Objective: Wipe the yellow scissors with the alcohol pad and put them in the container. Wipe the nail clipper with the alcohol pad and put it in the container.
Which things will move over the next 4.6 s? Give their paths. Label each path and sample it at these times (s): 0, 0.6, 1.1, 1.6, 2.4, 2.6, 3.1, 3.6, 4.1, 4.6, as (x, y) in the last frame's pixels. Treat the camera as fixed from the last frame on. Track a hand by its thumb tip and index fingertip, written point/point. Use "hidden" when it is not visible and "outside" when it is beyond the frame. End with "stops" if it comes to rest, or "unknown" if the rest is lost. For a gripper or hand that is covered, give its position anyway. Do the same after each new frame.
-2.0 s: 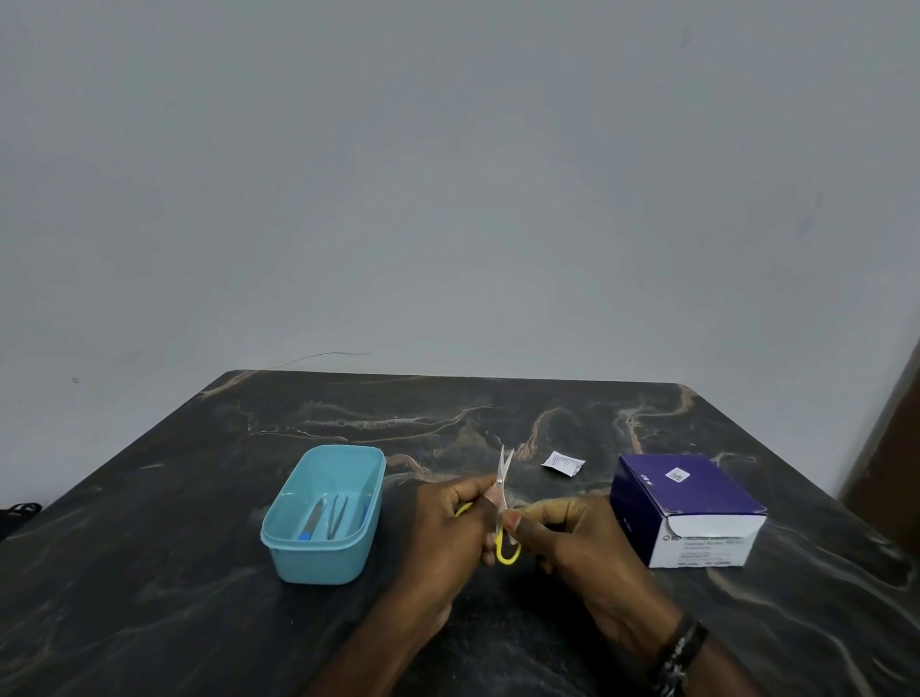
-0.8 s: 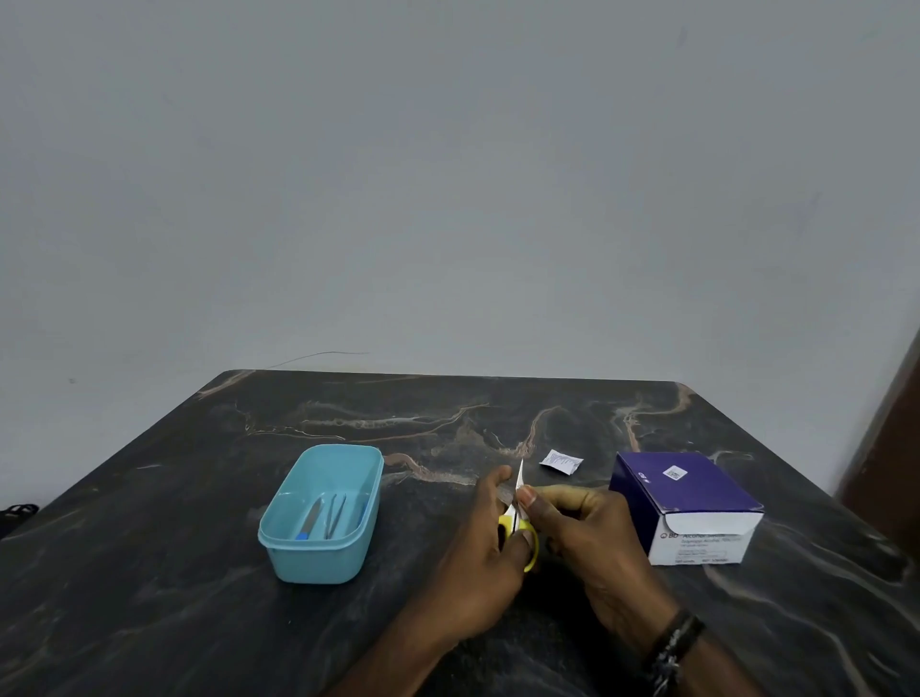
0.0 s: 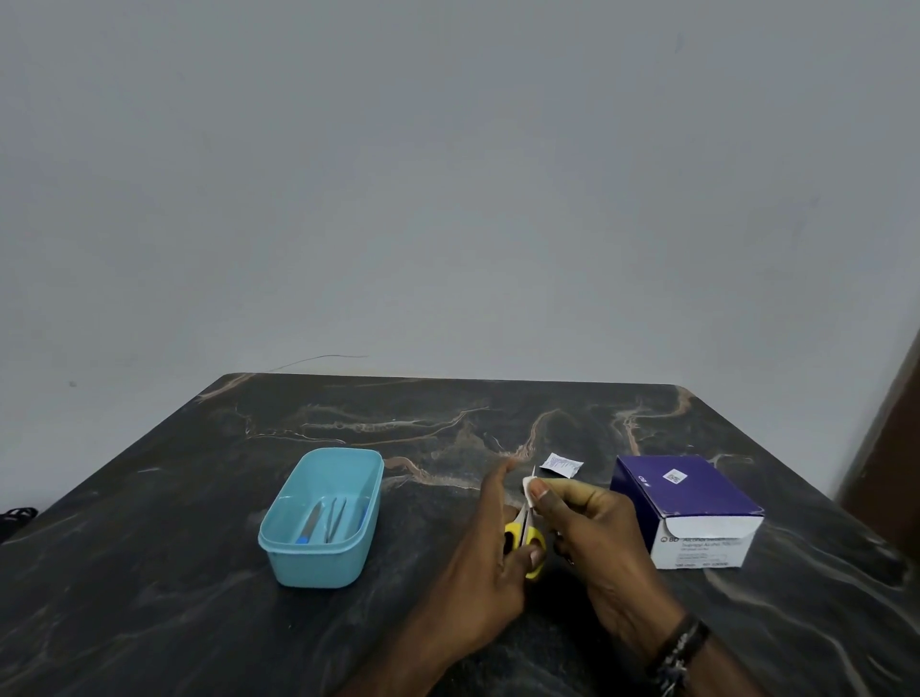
yellow-handled scissors: (525, 526) (522, 526) (523, 527) (525, 533) (401, 424) (333, 483) (324, 527) stops
silver nail clipper: hidden hidden (572, 546) (572, 546) (572, 546) (572, 546) (572, 546) (572, 546) (542, 528) (512, 510)
white alcohol pad: (530, 487) (529, 484) (533, 482) (539, 480) (577, 451) (576, 455) (580, 455) (605, 447) (594, 447) (559, 466)
left hand: (536, 540)/(521, 444) (530, 542)/(498, 434) (531, 545)/(507, 438) (539, 549)/(512, 443) (403, 380)/(414, 415) (344, 440)/(338, 474) (341, 494)/(324, 504) (520, 475)/(518, 478) (559, 516)/(553, 522) (524, 492)/(518, 487)
right hand: (528, 484)/(516, 491) (532, 483)/(520, 492) (534, 480)/(523, 481) (537, 477)/(527, 486) (576, 448)/(569, 450) (576, 450)/(570, 453) (582, 450)/(577, 453) (612, 442)/(600, 438) (599, 442)/(592, 441) (563, 460)/(556, 464)

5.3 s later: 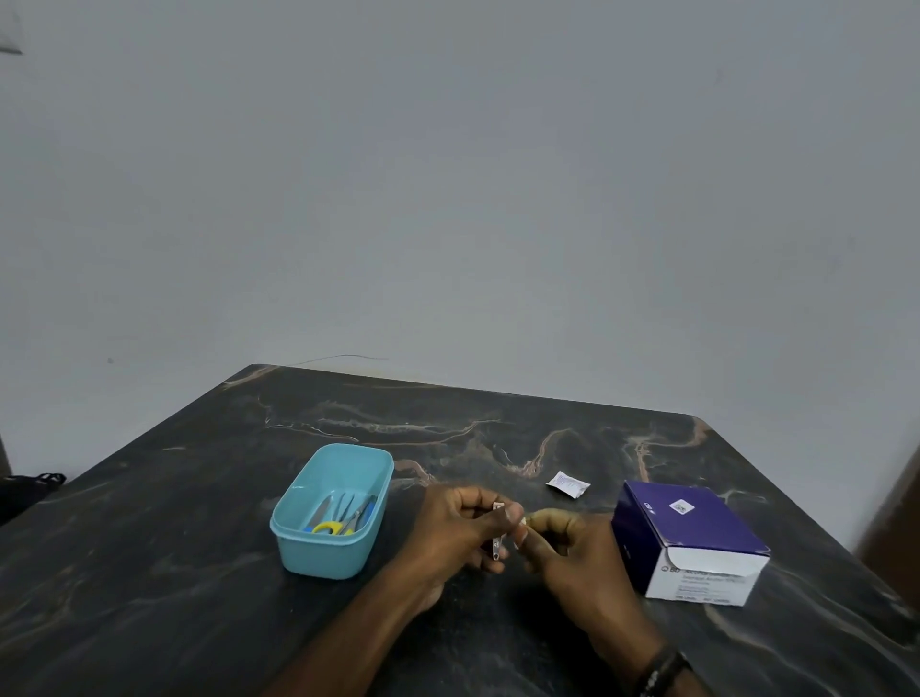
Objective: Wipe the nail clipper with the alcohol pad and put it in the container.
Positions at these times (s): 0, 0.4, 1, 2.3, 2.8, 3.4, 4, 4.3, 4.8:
silver nail clipper: (497, 532) (491, 553) (509, 534) (525, 550) (524, 549) (529, 547) (525, 545) (526, 545) (502, 490)
white alcohol pad: (522, 526) (526, 523) (540, 505) (540, 507) (536, 506) (541, 504) (537, 507) (540, 506) (522, 520)
left hand: (522, 507)/(517, 515) (506, 536)/(516, 548) (517, 520)/(532, 521) (532, 542)/(531, 552) (534, 531)/(531, 546) (536, 532)/(532, 543) (534, 530)/(526, 543) (536, 534)/(528, 546) (513, 487)/(518, 497)
right hand: (510, 524)/(502, 543) (520, 520)/(513, 537) (544, 505)/(536, 503) (532, 504)/(522, 521) (533, 500)/(524, 518) (539, 497)/(532, 510) (535, 500)/(526, 519) (537, 500)/(529, 513) (517, 511)/(508, 520)

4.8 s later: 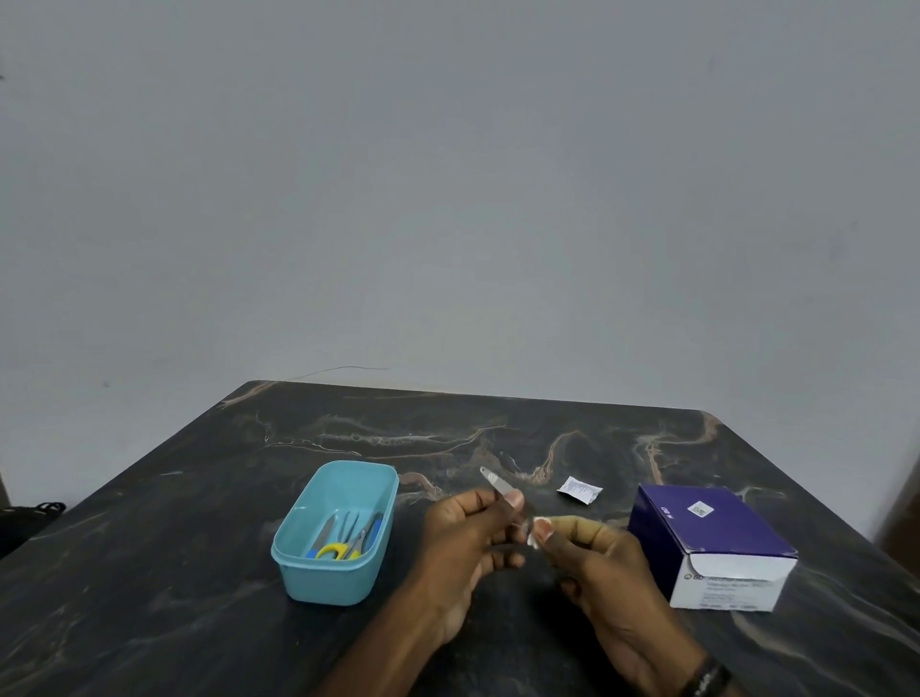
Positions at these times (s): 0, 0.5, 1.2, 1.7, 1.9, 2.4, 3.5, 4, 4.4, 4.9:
silver nail clipper: (513, 503) (511, 499) (544, 515) (548, 531) (550, 533) (554, 539) (553, 550) (543, 547) (535, 531) (537, 530)
white alcohol pad: (536, 533) (552, 512) (555, 513) (551, 518) (553, 515) (555, 511) (554, 513) (545, 518) (537, 528) (537, 526)
left hand: (525, 499)/(530, 509) (512, 496)/(515, 496) (547, 534)/(548, 502) (550, 548)/(544, 485) (554, 548)/(536, 476) (558, 551)/(536, 477) (555, 571)/(543, 485) (556, 563)/(573, 514) (538, 557)/(527, 480) (538, 555)/(525, 477)
right hand: (530, 524)/(521, 534) (554, 510)/(542, 511) (558, 513)/(544, 510) (546, 514)/(534, 523) (547, 512)/(535, 524) (551, 511)/(539, 529) (544, 514)/(533, 528) (541, 522)/(531, 524) (530, 531)/(521, 538) (530, 529)/(522, 539)

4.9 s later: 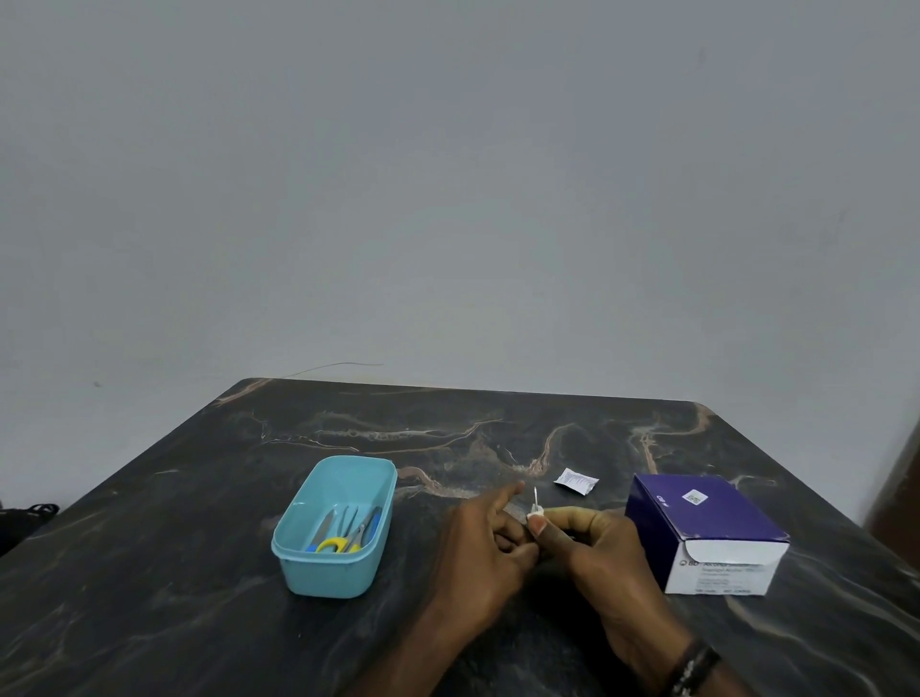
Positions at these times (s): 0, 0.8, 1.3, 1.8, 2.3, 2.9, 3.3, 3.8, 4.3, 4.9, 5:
silver nail clipper: (535, 520) (547, 538) (541, 529) (537, 523) (532, 520) (522, 536) (533, 533) (531, 532) (512, 527) (508, 514) (506, 512)
white alcohol pad: (535, 516) (547, 511) (541, 515) (537, 517) (553, 501) (549, 503) (549, 509) (554, 509) (527, 528) stops
left hand: (536, 544)/(522, 468) (546, 554)/(554, 485) (544, 546)/(561, 490) (542, 549)/(535, 469) (551, 541)/(541, 499) (533, 523)/(520, 512) (536, 546)/(529, 508) (527, 537)/(531, 530) (517, 513)/(519, 501) (505, 498)/(514, 483) (502, 497)/(510, 482)
right hand: (528, 519)/(520, 529) (539, 515)/(534, 523) (533, 519)/(526, 526) (528, 519)/(524, 528) (546, 503)/(536, 508) (544, 503)/(534, 509) (545, 510)/(536, 519) (548, 512)/(545, 506) (522, 530)/(517, 542) (523, 523)/(509, 533) (526, 524)/(513, 526)

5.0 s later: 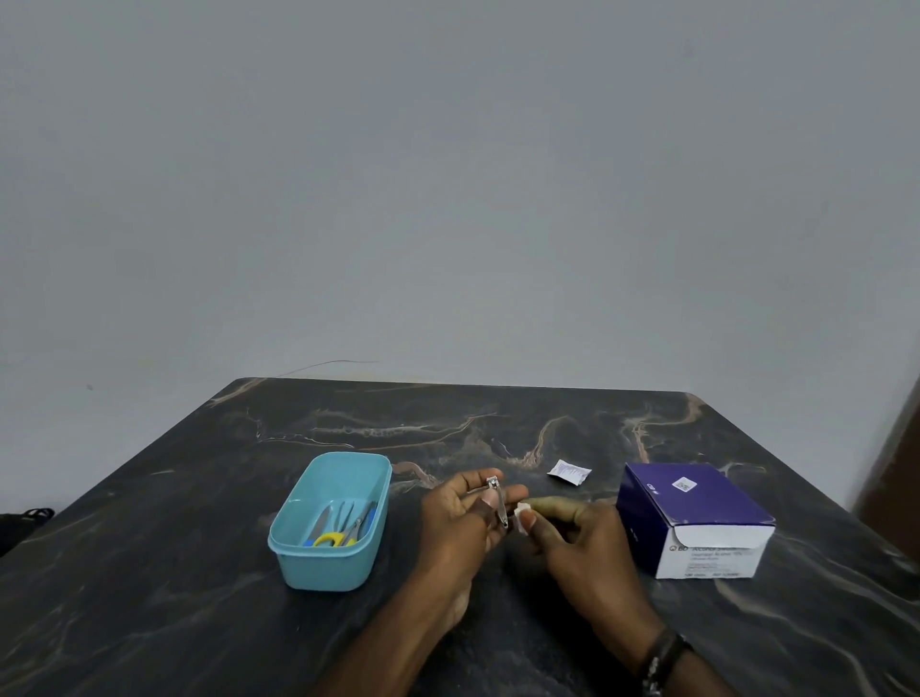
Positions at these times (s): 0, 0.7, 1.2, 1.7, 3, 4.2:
silver nail clipper: (499, 503) (505, 507) (518, 507) (524, 509) (527, 500) (529, 500)
white alcohol pad: (522, 516) (512, 524) (521, 519) (529, 510) (541, 493) (546, 497)
left hand: (495, 488)/(503, 474) (506, 492)/(516, 482) (520, 499)/(534, 489) (522, 497)/(539, 487) (532, 512)/(522, 476) (520, 504)/(557, 496)
right hand: (519, 514)/(506, 516) (512, 517)/(506, 523) (515, 511)/(505, 524) (521, 503)/(500, 517) (542, 490)/(531, 484) (546, 493)/(537, 492)

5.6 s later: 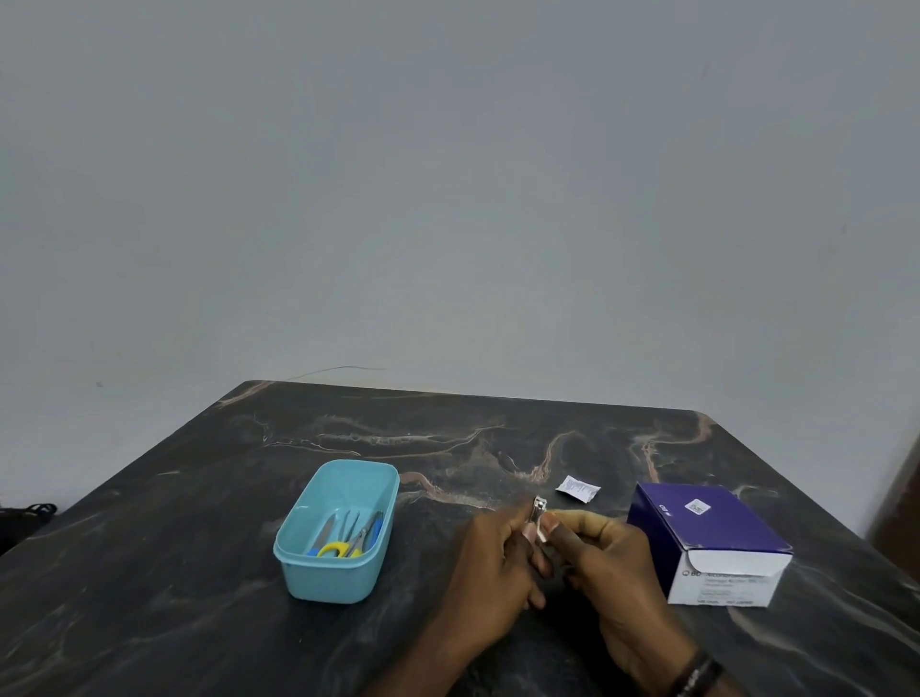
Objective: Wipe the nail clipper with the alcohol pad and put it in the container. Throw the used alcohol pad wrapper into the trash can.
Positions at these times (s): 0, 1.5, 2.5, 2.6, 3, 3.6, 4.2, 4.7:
silver nail clipper: (536, 516) (533, 519) (540, 522) (538, 522) (525, 503) (370, 482) (366, 508) (362, 531)
white alcohol pad: (542, 527) (537, 525) (561, 506) (564, 506) (562, 509) (555, 503) (535, 525) (561, 526)
left hand: (534, 516)/(553, 538) (530, 520)/(553, 534) (525, 524)/(545, 529) (522, 520)/(544, 531) (521, 507)/(533, 507) (357, 478)/(354, 502) (411, 451)/(409, 435) (539, 466)/(531, 470)
right hand: (540, 516)/(530, 527) (541, 521)/(535, 528) (563, 503)/(555, 505) (570, 502)/(563, 501) (568, 505)/(563, 508) (555, 499)/(551, 504) (547, 523)/(540, 517) (538, 514)/(551, 516)

